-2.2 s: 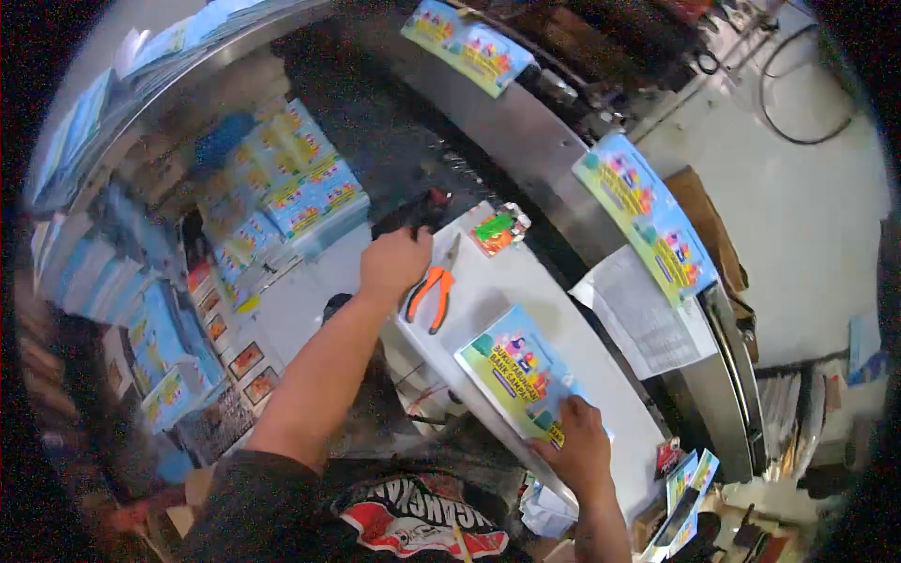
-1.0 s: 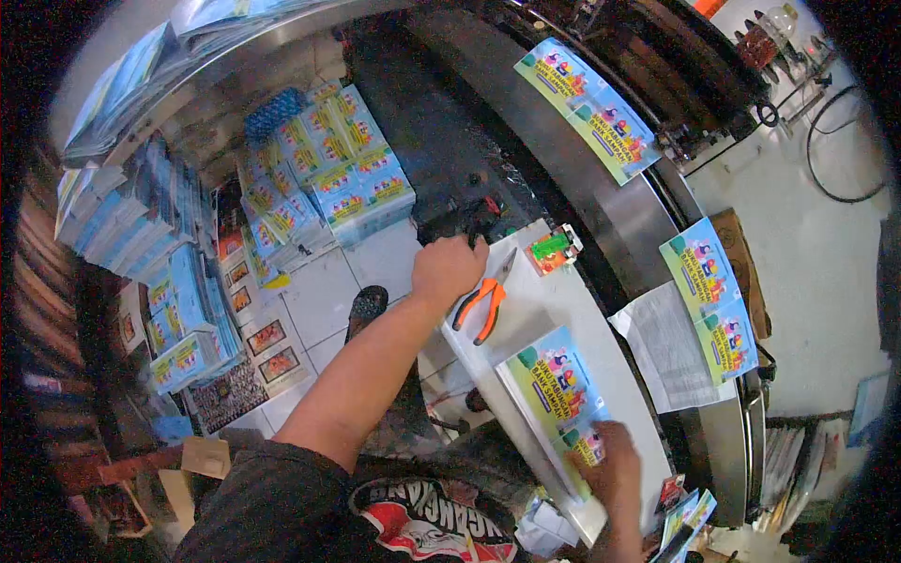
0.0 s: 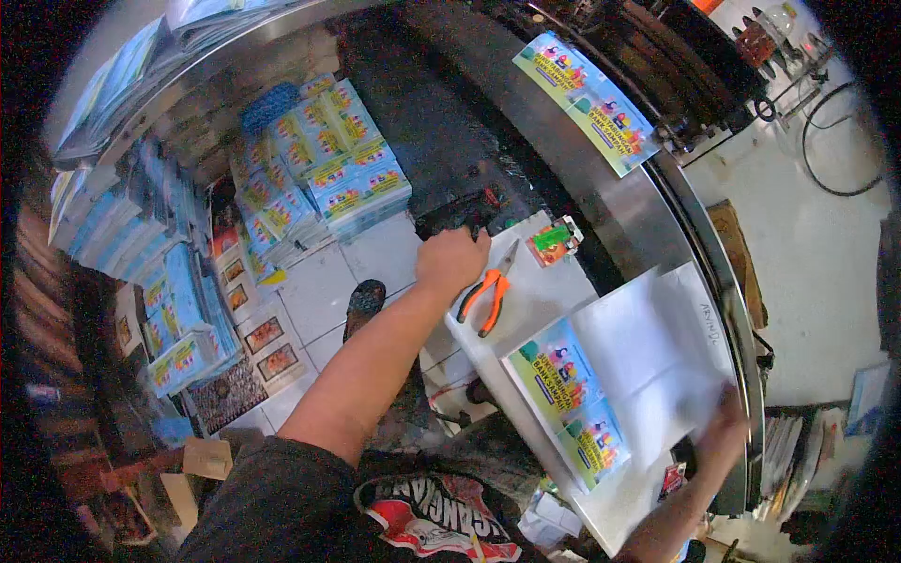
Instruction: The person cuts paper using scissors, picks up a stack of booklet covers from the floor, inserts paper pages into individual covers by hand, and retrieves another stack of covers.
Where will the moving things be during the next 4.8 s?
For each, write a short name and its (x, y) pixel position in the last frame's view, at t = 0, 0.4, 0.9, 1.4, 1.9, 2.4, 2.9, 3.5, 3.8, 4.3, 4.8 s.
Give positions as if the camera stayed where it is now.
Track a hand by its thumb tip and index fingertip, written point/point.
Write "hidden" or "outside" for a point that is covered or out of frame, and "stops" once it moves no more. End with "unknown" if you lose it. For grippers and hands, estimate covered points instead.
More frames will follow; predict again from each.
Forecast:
colorful booklet cover: (650, 366) (587, 102) (587, 102) (587, 102) (587, 102) (587, 102) hidden hidden hidden hidden hidden
colorful booklet cover: (567, 401) (567, 401) (563, 394) (787, 292) (613, 107) (613, 107) (613, 107) (613, 107) (613, 107) hidden hidden
colorful booklet cover: hidden hidden hidden (568, 402) (568, 402) (566, 400) (719, 260) (586, 99) stops
colorful booklet cover: hidden hidden hidden hidden hidden hidden (569, 402) (562, 394) (583, 398) (719, 253) (712, 293)
right hand: (721, 400)/(728, 382) (691, 344)/(693, 331) (565, 454)/(593, 419) (784, 365)/(798, 337) (612, 412)/(628, 388) (600, 444)/(613, 421) (736, 318)/(736, 292) (561, 453)/(591, 417) (639, 431)/(642, 417) (729, 312)/(732, 286) (559, 459)/(593, 422)

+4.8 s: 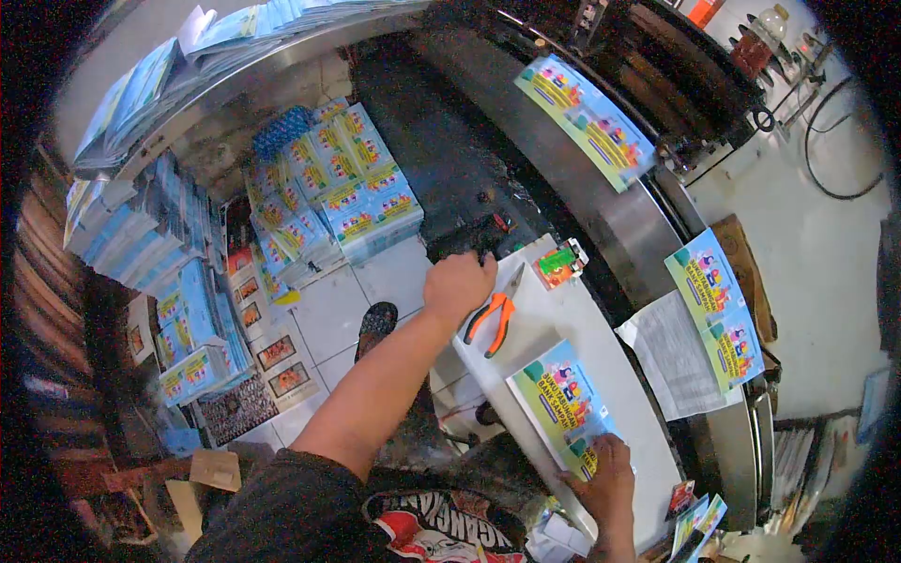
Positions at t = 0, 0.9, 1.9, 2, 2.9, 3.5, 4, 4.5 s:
colorful booklet cover: (567, 415) (749, 249) (604, 134) (604, 134) (604, 134) hidden hidden hidden
colorful booklet cover: hidden (573, 420) (574, 417) (620, 395) (592, 123) stops
colorful booklet cover: hidden hidden hidden (549, 427) (567, 415) (741, 322) (715, 285) (715, 285)
right hand: (564, 477)/(598, 441) (761, 314)/(762, 286) (629, 449)/(629, 432) (693, 418)/(693, 405) (560, 473)/(593, 437) (781, 389)/(787, 369) (689, 365)/(689, 346) (573, 472)/(598, 442)

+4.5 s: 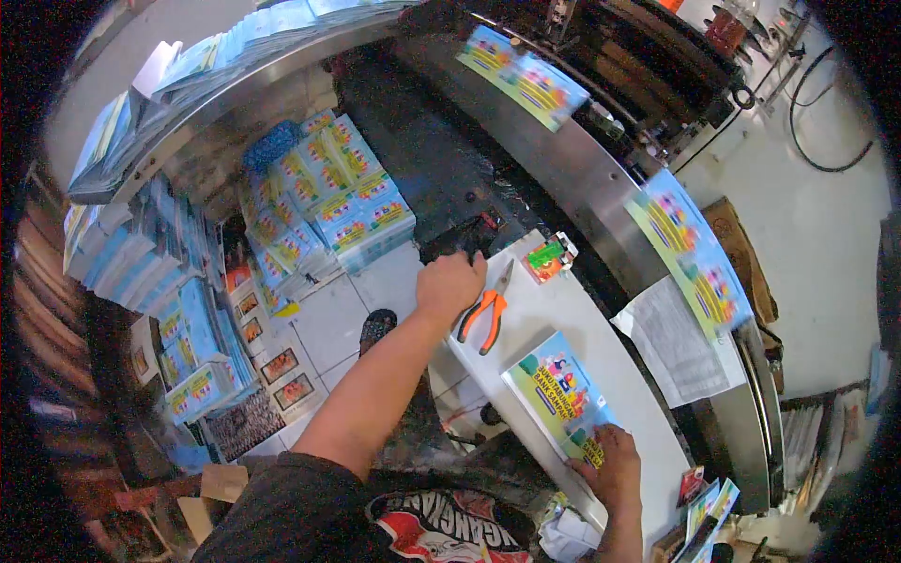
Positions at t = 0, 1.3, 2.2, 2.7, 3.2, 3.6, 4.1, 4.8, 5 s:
colorful booklet cover: (566, 405) (572, 120) (572, 120) (572, 120) (572, 120) (572, 120) hidden hidden hidden
colorful booklet cover: hidden (566, 406) (563, 413) (585, 414) (713, 287) (574, 123) stops
colorful booklet cover: hidden hidden hidden hidden (571, 413) (566, 406) (566, 408) (709, 286) (573, 122)
right hand: (576, 464)/(600, 433) (575, 464)/(602, 426) (557, 473)/(584, 439) (645, 443)/(646, 433) (708, 347)/(702, 332) (559, 471)/(589, 433) (590, 459)/(599, 433) (699, 351)/(701, 333) (563, 456)/(591, 412)

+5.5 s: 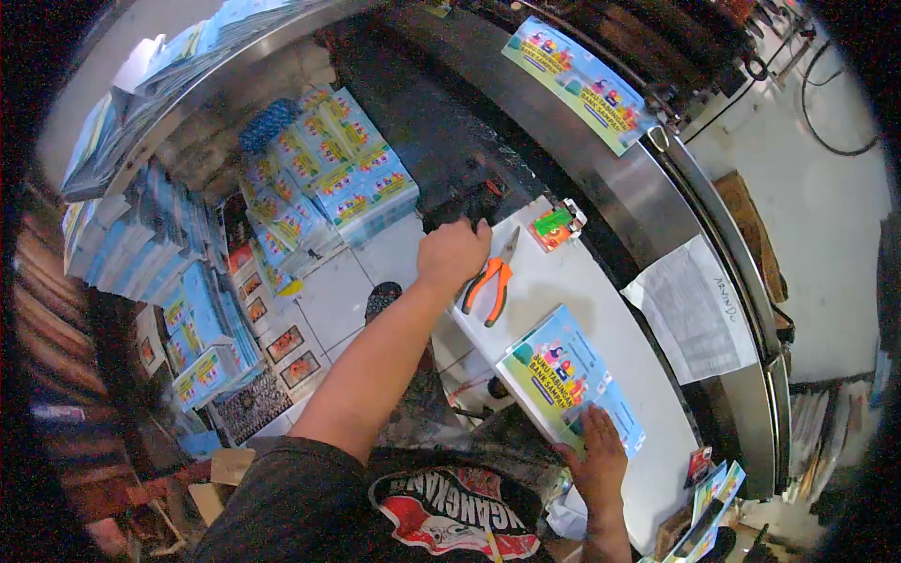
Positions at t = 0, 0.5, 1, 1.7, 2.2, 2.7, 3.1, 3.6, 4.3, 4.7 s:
colorful booklet cover: (567, 387) (770, 263) (575, 82) (575, 82) (575, 82) (575, 82) hidden hidden hidden hidden
colorful booklet cover: hidden (574, 389) (574, 389) (647, 363) (576, 82) (576, 82) (576, 82) (576, 82) (576, 82) hidden
left hand: (482, 224)/(464, 240) (484, 224)/(463, 239) (481, 223)/(464, 241) (482, 225)/(463, 238) (481, 224)/(463, 240) (481, 224)/(466, 239) (482, 223)/(465, 238) (482, 225)/(465, 236) (289, 345)/(290, 347) (273, 331)/(281, 340)
right hand: (560, 449)/(586, 413) (785, 349)/(799, 318) (594, 416)/(613, 376) (703, 394)/(704, 389) (688, 325)/(686, 307) (625, 327)/(640, 314) (626, 328)/(641, 317) (624, 328)/(640, 316) (617, 320)/(634, 316) (441, 273)/(459, 266)

